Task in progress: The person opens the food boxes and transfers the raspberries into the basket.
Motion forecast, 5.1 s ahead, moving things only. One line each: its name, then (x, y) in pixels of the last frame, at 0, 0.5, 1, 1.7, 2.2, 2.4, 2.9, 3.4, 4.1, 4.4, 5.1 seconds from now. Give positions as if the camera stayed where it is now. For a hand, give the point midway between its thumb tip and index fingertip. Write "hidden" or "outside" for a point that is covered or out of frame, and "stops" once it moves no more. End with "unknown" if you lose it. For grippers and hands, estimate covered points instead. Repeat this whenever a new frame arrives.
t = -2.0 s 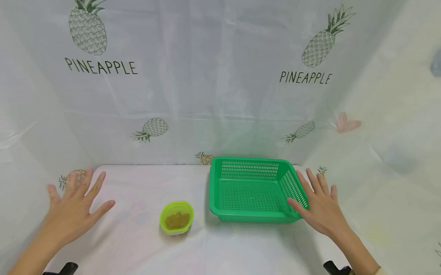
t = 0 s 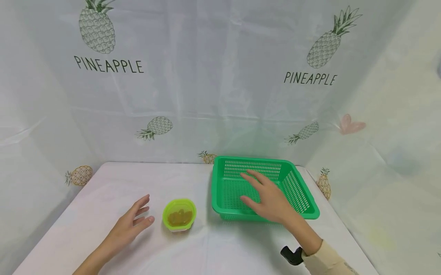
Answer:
left hand: (149, 208) (155, 212) (160, 216) (165, 219) stops
right hand: (243, 188) (228, 193) (216, 199) (199, 207) (195, 210) (193, 212) (189, 217) (186, 225) (188, 229) stops

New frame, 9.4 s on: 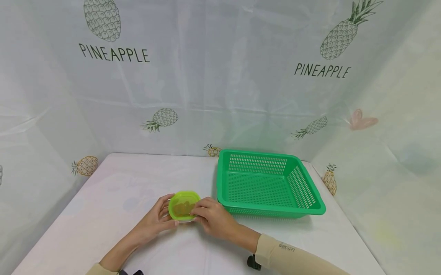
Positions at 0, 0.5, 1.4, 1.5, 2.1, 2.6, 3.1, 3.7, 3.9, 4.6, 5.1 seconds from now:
lime green plastic lid: (185, 205) (185, 205) (182, 204) (184, 203) (185, 197) (186, 193) (190, 187) (189, 175) (188, 170) (184, 165) (183, 167)
right hand: (191, 221) (191, 222) (187, 216) (189, 217) (193, 206) (194, 198) (198, 187) (200, 172) (200, 169) (197, 164) (195, 168)

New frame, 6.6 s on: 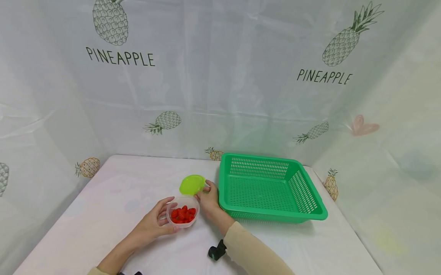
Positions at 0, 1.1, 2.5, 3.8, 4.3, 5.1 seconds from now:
right hand: (201, 189) (197, 188) (184, 200) (182, 216) stops

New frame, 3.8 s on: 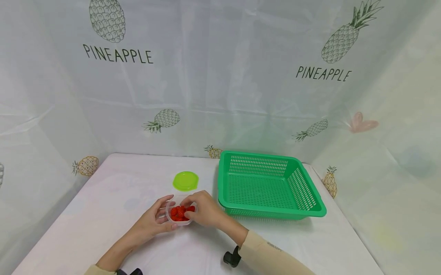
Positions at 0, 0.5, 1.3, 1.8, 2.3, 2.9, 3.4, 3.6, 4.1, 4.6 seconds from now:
red raspberry: hidden (181, 212) (181, 212) (183, 208) (184, 202) (213, 168) (234, 152) (235, 152) (235, 153) (235, 158)
right hand: (182, 214) (180, 215) (180, 216) (182, 211) (183, 204) (213, 172) (234, 154) (235, 153) (236, 154) (235, 161)

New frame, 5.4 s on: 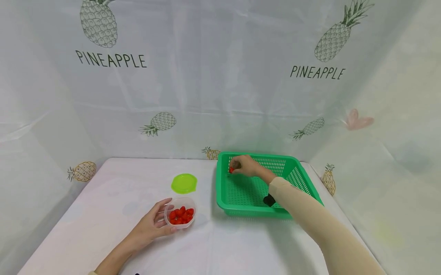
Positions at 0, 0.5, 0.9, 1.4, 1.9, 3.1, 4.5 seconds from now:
red raspberry: (232, 170) (231, 172) (232, 174) (232, 176) (231, 177) (232, 179) hidden
right hand: (232, 172) (232, 175) (232, 177) (233, 178) (232, 179) (234, 173) (199, 195)

